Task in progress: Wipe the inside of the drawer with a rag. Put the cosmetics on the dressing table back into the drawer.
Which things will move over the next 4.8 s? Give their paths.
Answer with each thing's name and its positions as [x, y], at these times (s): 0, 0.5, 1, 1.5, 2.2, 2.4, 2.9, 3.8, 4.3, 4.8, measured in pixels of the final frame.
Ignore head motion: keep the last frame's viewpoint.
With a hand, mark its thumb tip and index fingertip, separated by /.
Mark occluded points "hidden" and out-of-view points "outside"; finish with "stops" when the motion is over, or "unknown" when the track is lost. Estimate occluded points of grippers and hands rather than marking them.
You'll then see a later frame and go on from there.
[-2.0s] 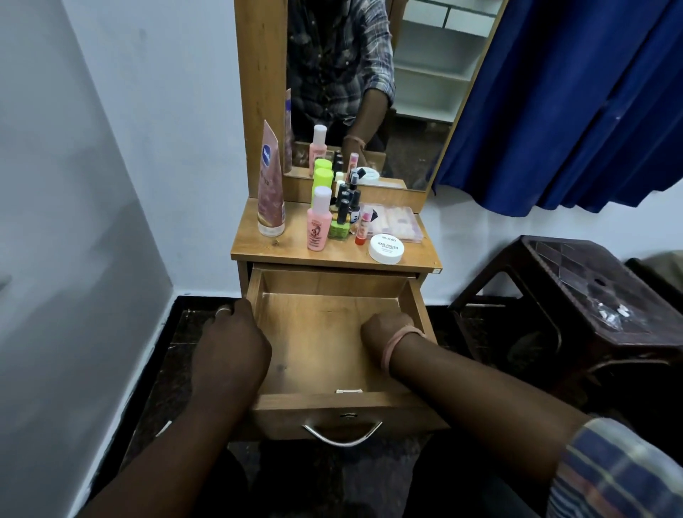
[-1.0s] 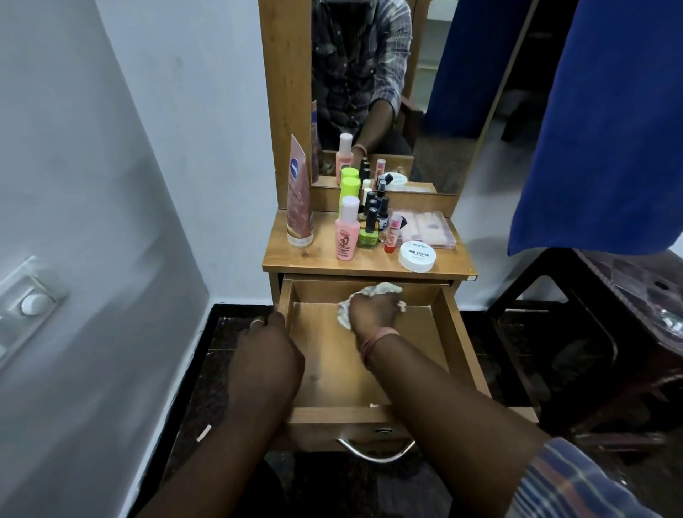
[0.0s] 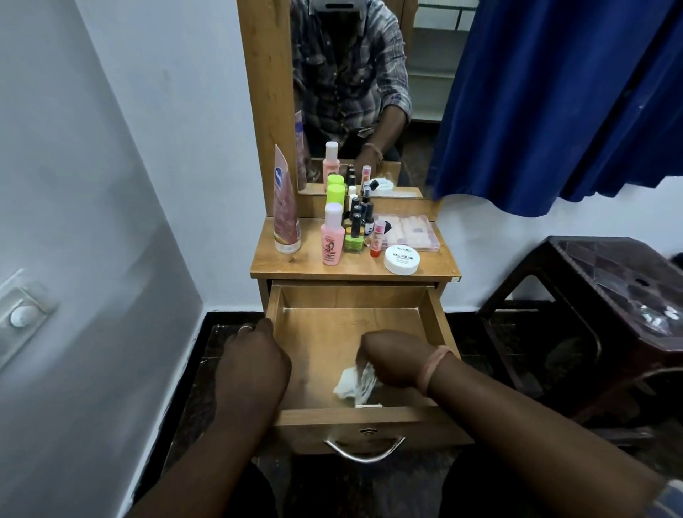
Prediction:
green and white checked rag: [356, 385] [304, 330] [403, 321] [403, 397] [323, 221] [322, 111] [269, 168] [308, 221] [293, 224] [293, 224]
pink Vaseline tube: [285, 201] [285, 201] [285, 201] [285, 201] [285, 201] [285, 201] [285, 201] [285, 201] [274, 198] [299, 196]
left hand: [262, 354]/[269, 341] [273, 345]/[276, 333] [268, 346]/[274, 330] [269, 340]/[273, 320] [269, 340]/[273, 318] [269, 341]/[273, 314] [272, 337]/[270, 302] [268, 339]/[267, 305] [269, 342]/[270, 312] [265, 341]/[270, 319]
right hand: [376, 369]/[360, 364] [313, 352]/[300, 321] [392, 346]/[395, 336] [397, 380]/[403, 363] [336, 225]/[323, 199] [334, 139]/[322, 115] [308, 184]/[291, 172] [303, 188]/[304, 183] [256, 167]/[272, 156] [330, 168]/[322, 148]

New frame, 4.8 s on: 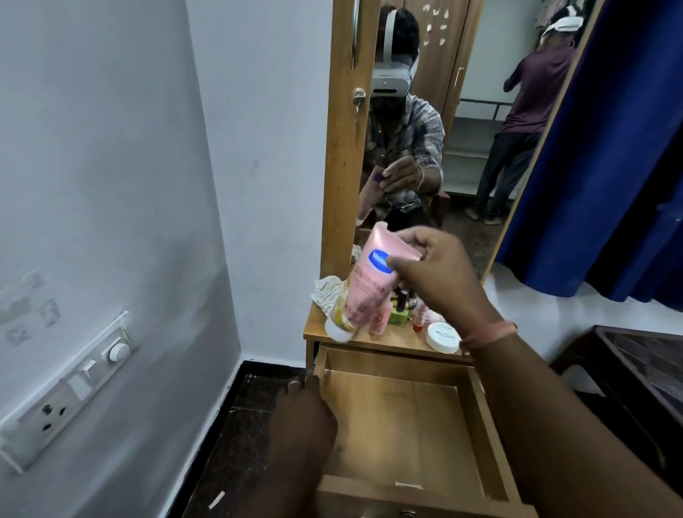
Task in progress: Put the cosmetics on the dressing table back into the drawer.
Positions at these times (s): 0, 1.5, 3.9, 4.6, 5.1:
pink Vaseline tube: [369, 284] [340, 408] [345, 413] stops
clear flat plastic case: [432, 315] [432, 315] [432, 315] [459, 309] [473, 323]
left hand: [313, 403]/[318, 381] [326, 400]/[330, 386] [330, 285]/[314, 299] stops
right hand: [393, 261]/[388, 244] [344, 402]/[353, 406] [436, 384]/[445, 377] [458, 324]/[470, 322] [473, 323]/[497, 337]

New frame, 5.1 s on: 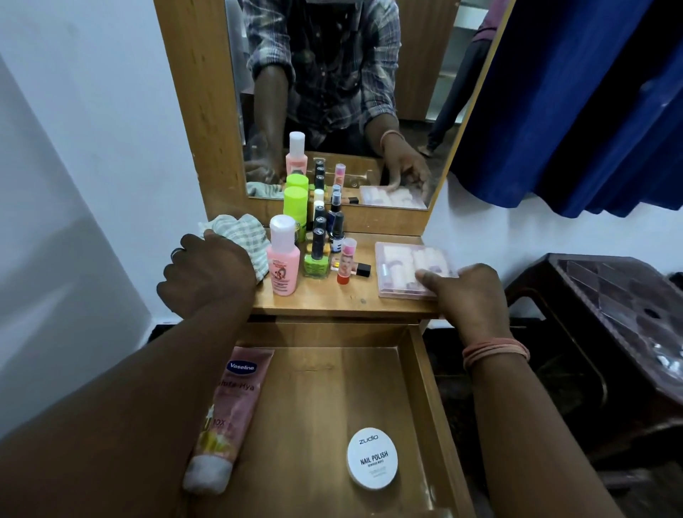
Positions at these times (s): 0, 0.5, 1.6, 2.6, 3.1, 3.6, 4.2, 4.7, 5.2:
clear flat plastic case: [414, 270] [420, 354] [358, 385] [338, 384] stops
small peach bottle with black cap: [356, 269] [356, 269] [356, 269] [355, 269] [363, 334] [284, 346] [274, 346] stops
pink and red lip balm: [346, 262] [346, 262] [346, 262] [346, 262] [346, 262] [346, 262] [346, 262] [319, 311] [280, 361]
right hand: [415, 268]/[445, 282] [459, 360]/[446, 358] [368, 389]/[372, 351] [376, 268]/[374, 246] [378, 336]/[378, 337] [286, 350]/[283, 355] [300, 316]/[309, 325] [303, 323]/[304, 323] [274, 363]/[273, 379]

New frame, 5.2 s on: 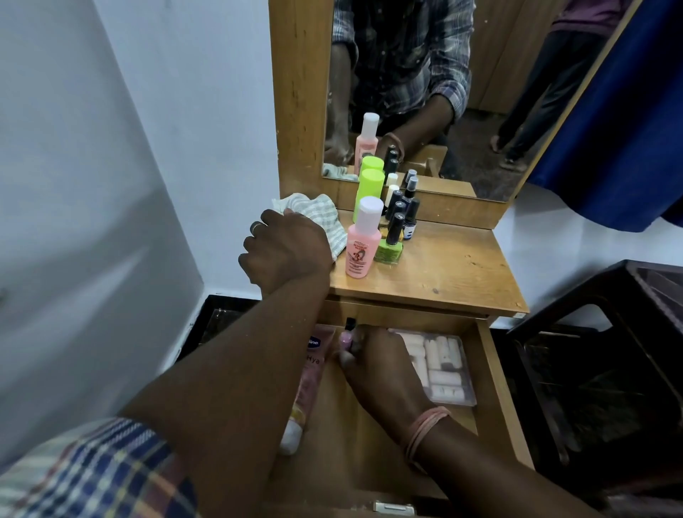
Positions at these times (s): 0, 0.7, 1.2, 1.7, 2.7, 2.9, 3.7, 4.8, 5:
green nail polish: [391, 245] [391, 240] [402, 313] [366, 329] [377, 339] [378, 334] [370, 334] stops
yellow nail polish: hidden hidden [392, 234] [392, 234] [392, 234] [392, 234] [392, 234] [388, 343] [385, 352]
right hand: [341, 343]/[341, 358] [389, 243]/[404, 217] [399, 305]/[409, 307] [368, 325]/[366, 325] [394, 331]/[377, 315] [394, 332]/[371, 311] [411, 247]/[403, 219] [407, 327]/[384, 327] [409, 344]/[375, 339]

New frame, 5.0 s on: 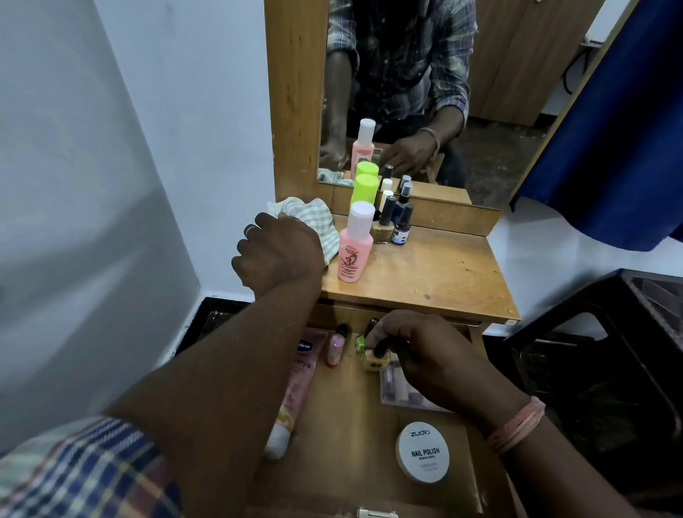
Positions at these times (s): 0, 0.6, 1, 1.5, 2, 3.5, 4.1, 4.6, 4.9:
yellow nail polish: [376, 357] [363, 350] [365, 359] [362, 356] stops
beige nail polish: [382, 226] [382, 226] [382, 226] [382, 226] [382, 226] [371, 370] [365, 373] stops
right hand: [399, 349]/[366, 343] [377, 349]/[350, 341] [382, 354]/[356, 350] [382, 350]/[353, 347] [378, 347]/[358, 344] [398, 355]/[379, 348] [377, 372]/[357, 366] [372, 369]/[354, 364] [383, 304]/[376, 301]

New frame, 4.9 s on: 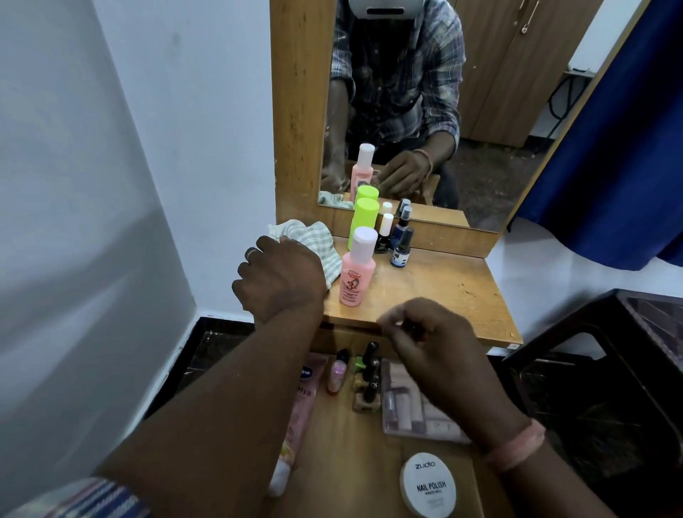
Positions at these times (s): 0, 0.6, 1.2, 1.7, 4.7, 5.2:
dark nail polish with white label: [400, 254] [402, 257] [338, 406] stops
pink bottle with white cap: [356, 269] [356, 269] [356, 269] [356, 269] [314, 469] [313, 471]
right hand: [386, 329]/[379, 327] [410, 242]/[411, 241] [335, 394]/[332, 397] [325, 396]/[333, 407] [319, 460]/[325, 467] [326, 463]/[328, 466]

